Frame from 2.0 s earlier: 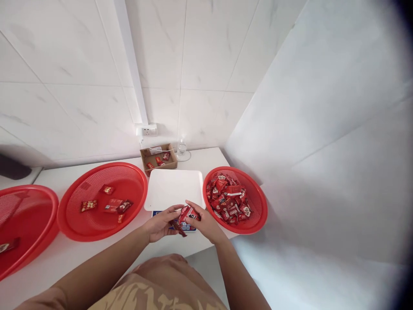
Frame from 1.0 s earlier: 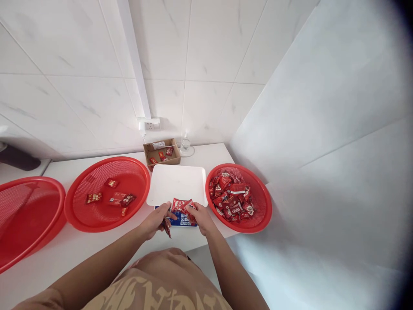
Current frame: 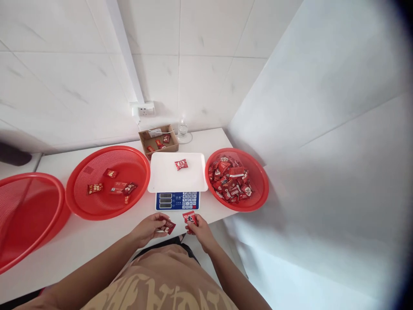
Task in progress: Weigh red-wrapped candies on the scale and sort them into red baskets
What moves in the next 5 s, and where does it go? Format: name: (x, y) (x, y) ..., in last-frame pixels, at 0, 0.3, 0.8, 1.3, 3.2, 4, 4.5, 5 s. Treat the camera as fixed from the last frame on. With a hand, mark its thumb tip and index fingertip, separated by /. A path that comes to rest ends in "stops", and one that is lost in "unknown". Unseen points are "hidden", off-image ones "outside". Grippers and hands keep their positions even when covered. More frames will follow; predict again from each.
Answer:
red candy packet with black logo: (190, 220) (188, 217) (183, 214) (192, 177) stops
dark red candy packet: (168, 226) (163, 219) (157, 214) (157, 217) (170, 171) stops
dark red packet with gold print: hidden hidden hidden hidden hidden (235, 194) (181, 199) (166, 209)
dark red candy packet: hidden hidden hidden hidden hidden hidden (172, 213) (158, 218)
left hand: (169, 220)/(168, 218) (160, 217)/(158, 212) (150, 214)/(150, 212) (150, 214)/(151, 212) (167, 210)/(167, 211) (173, 206)/(173, 207) (178, 200)/(182, 196) (164, 211)/(166, 206)
right hand: (185, 219)/(188, 219) (184, 216)/(184, 218) (176, 218)/(181, 216) (170, 204)/(173, 201) (217, 191)/(237, 183) (232, 188)/(233, 184) (172, 211)/(172, 198) (165, 219)/(166, 209)

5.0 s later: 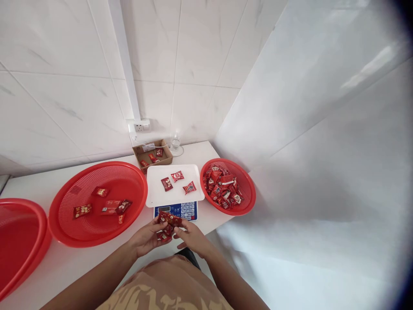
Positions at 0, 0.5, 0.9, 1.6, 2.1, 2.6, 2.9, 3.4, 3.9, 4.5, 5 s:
dark red packet with gold print: (172, 220) (182, 210) (176, 190) stops
small red candy: hidden hidden hidden hidden hidden (167, 226) (170, 222) (181, 183) stops
dark red candy packet: (163, 232) (160, 236) (158, 238) (161, 241) (160, 240) (161, 236) (162, 234) (160, 234) (166, 236) (186, 226) (196, 223)
red plastic basket: (14, 244) (14, 244) (14, 244) (14, 244) (14, 244) (14, 244) (14, 244) (14, 244) (14, 244) (69, 215) (89, 221)
left hand: (170, 223)/(169, 218) (166, 225)/(165, 221) (165, 225)/(162, 222) (166, 232)/(163, 231) (163, 224)/(165, 226) (164, 224)/(165, 225) (162, 225)/(162, 224) (160, 224)/(161, 224) (168, 229)/(168, 233) (107, 214)/(99, 206) (142, 212)/(138, 204)
right hand: (173, 230)/(171, 221) (182, 214)/(182, 218) (176, 212)/(178, 212) (167, 236)/(167, 235) (166, 239)/(168, 232) (165, 247)/(163, 240) (174, 223)/(174, 223) (179, 199)/(180, 201) (161, 242)/(161, 230) (188, 219)/(184, 213) (196, 209)/(194, 208)

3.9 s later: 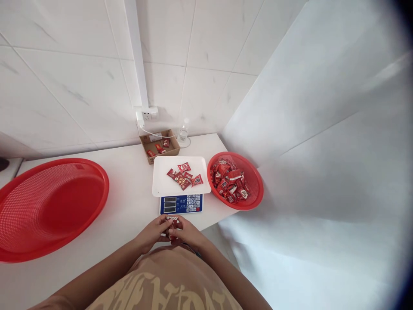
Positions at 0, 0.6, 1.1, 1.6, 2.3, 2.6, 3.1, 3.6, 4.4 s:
red and white candy packet: (184, 167) (184, 167) (184, 167) (184, 167) (184, 167) (184, 167) (184, 165) (165, 169) (126, 179)
red candy packet with black logo: (197, 180) (197, 180) (197, 180) (197, 180) (197, 180) (197, 180) (197, 180) (197, 178) (133, 176)
dark red candy packet: (172, 174) (172, 174) (172, 174) (172, 174) (169, 175) (148, 178) (110, 184) stops
dark red packet with gold print: (183, 182) (183, 182) (183, 182) (183, 182) (172, 177) (129, 184) (102, 191) stops
dark red candy packet: (173, 226) (192, 217) (202, 215) (202, 212) (200, 211) (200, 205) (206, 209) (205, 207) (201, 200)
red plastic basket: (50, 209) (79, 199) (99, 206) (104, 197) stops
left hand: (176, 219)/(175, 222) (115, 200)/(108, 192) (150, 201)/(145, 192) (165, 183)/(162, 174) (172, 177)/(173, 168) (138, 181)/(129, 168) (198, 186)/(200, 172) (195, 182)/(191, 178) (131, 178)/(127, 177)
right hand: (169, 231)/(168, 219) (195, 211)/(191, 204) (203, 201)/(201, 200) (203, 198)/(199, 198) (202, 196)/(199, 196) (200, 191)/(197, 191) (207, 194)/(203, 194) (205, 191)/(201, 192) (200, 190)/(200, 190)

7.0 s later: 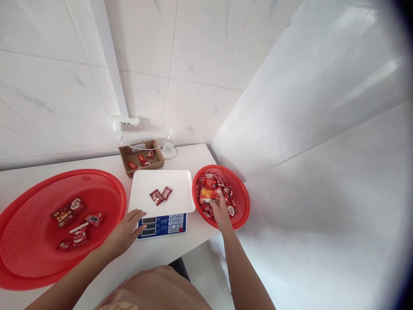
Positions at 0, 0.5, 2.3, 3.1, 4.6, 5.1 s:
red and yellow snack packet: (199, 195) (170, 201) (176, 197) stops
red candy packet with white lettering: hidden hidden hidden (152, 228) (151, 208) (151, 208)
red patterned candy packet: hidden hidden hidden (178, 244) (162, 226) (160, 204)
dark red candy packet: hidden hidden hidden (172, 256) (139, 247) (137, 268)
left hand: (144, 224)/(147, 215) (136, 230)/(138, 220) (153, 236)/(157, 227) (152, 227)/(152, 226) (136, 242)/(136, 241) (143, 258)/(145, 257)

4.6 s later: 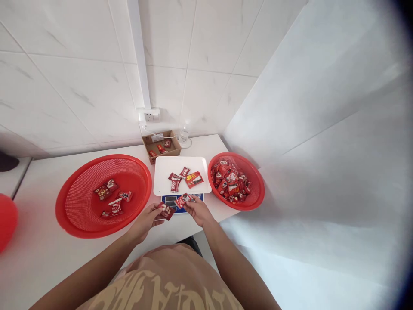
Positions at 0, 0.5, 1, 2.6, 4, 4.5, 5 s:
red patterned candy packet: (183, 201) (181, 183) stops
dark red candy packet: (167, 212) (167, 227) (173, 234) hidden hidden hidden hidden
red plastic basket: (105, 195) (105, 195) (105, 195) hidden (42, 215) stops
red plastic basket: (5, 221) (5, 221) (5, 221) (5, 221) hidden hidden (105, 192)
left hand: (165, 206)/(164, 209) (172, 219)/(172, 221) (180, 228)/(176, 234) unknown
right hand: (185, 201)/(189, 196) (175, 216)/(175, 214) (173, 229)/(178, 228) (223, 195)/(226, 193) (214, 196)/(216, 193) (213, 197)/(214, 196) (209, 197)/(210, 195)

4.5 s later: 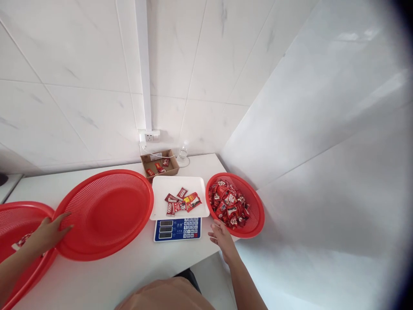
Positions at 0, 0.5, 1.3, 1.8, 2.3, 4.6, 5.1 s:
dark red candy packet: (171, 198) (171, 198) (171, 198) (171, 198) (151, 198) hidden hidden
red and yellow snack packet: (192, 201) (192, 201) (192, 201) (190, 202) (152, 187) (124, 193) (124, 193)
red candy packet with white lettering: (170, 208) (170, 208) (170, 208) (123, 208) (107, 226) stops
red patterned candy packet: (177, 206) (177, 206) (177, 206) (125, 210) (122, 221) stops
right hand: (212, 223)/(213, 221) (208, 223)/(209, 220) (196, 212)/(195, 207) (192, 203)/(195, 192) (168, 195)/(174, 183) (232, 220)/(243, 203) (236, 213)/(247, 204)

